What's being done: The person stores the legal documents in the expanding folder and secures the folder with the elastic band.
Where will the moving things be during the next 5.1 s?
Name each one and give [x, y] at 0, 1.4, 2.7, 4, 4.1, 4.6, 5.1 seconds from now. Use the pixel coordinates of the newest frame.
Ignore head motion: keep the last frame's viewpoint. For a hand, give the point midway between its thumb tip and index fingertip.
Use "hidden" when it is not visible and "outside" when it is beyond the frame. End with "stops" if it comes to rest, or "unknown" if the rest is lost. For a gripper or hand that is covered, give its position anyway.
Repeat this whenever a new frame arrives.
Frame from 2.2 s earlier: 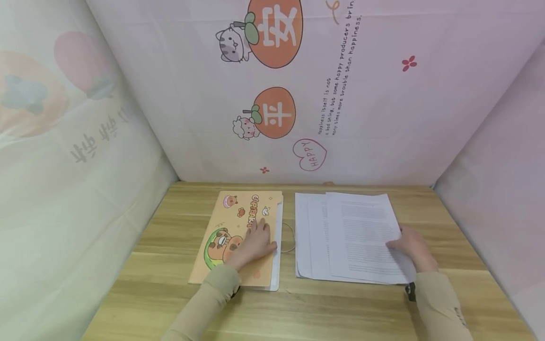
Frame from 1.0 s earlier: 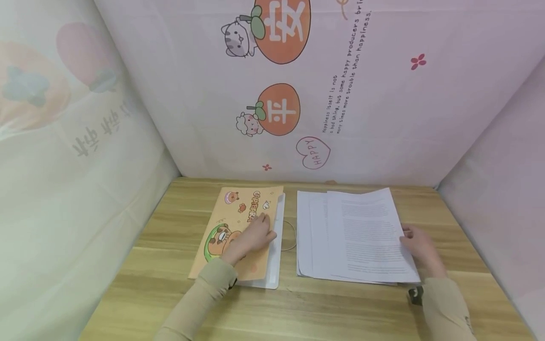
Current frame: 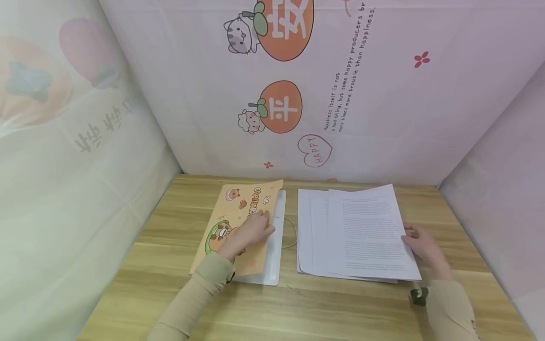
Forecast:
thin set of printed white documents: [369, 233] [367, 224] [351, 221] [336, 217] [335, 217] [327, 216] [320, 217]
left hand: [275, 218] [269, 212] [264, 209] stops
right hand: [410, 232] [409, 230] [391, 226] [375, 222] [374, 222] [366, 220] [358, 220]

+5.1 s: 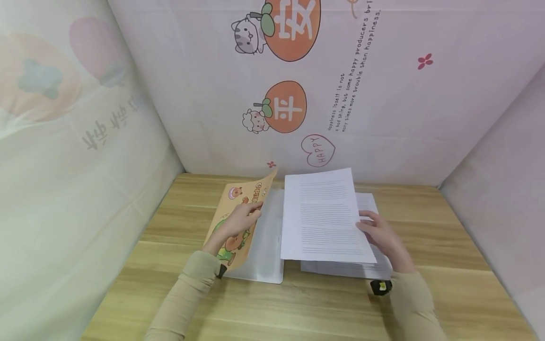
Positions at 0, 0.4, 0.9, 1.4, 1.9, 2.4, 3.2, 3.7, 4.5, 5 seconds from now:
thin set of printed white documents: [323, 216] [316, 216] [308, 217] [303, 219] [296, 219] [293, 218] [291, 213] [285, 217] [276, 219] [272, 220]
right hand: [361, 219] [354, 218] [345, 218] [341, 218] [335, 216] [332, 215] [332, 211] [326, 213] [315, 216] [311, 216]

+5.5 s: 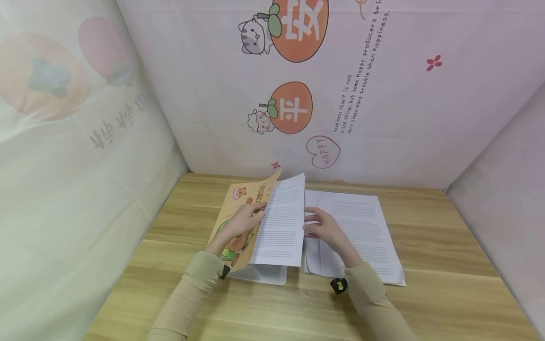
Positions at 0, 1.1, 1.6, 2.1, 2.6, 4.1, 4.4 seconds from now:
thin set of printed white documents: [272, 223] [267, 226] [266, 227] [264, 228] stops
right hand: [309, 218] [294, 217] [289, 217] [283, 217] [278, 216] [299, 217] [313, 215]

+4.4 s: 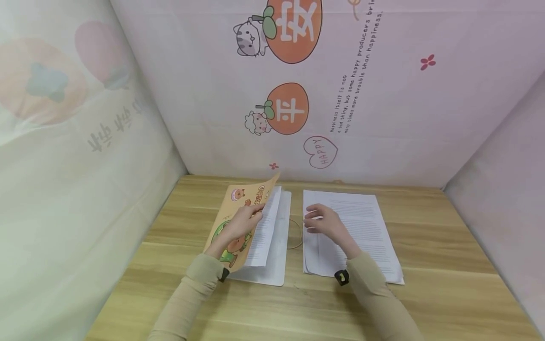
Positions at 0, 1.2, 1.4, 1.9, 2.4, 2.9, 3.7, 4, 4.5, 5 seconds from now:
right hand: [311, 215] [353, 221] [359, 222] [372, 228] [380, 230] [386, 232] [385, 237] stops

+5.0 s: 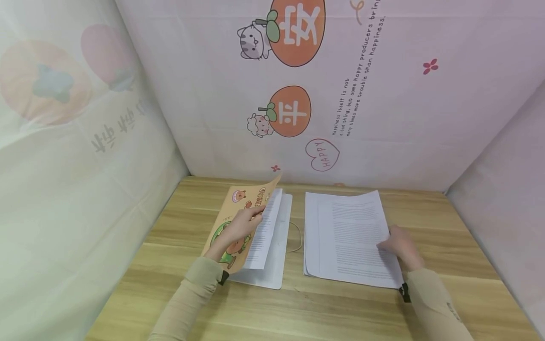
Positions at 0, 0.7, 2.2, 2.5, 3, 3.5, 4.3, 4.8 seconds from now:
thicker set of printed white documents: [353, 237] [356, 236] [354, 231] [350, 230] [343, 228] [334, 225] [319, 226] [310, 226]
right hand: [390, 241] [397, 233] [394, 234] [390, 234] [382, 233] [372, 231] [356, 233] [349, 231]

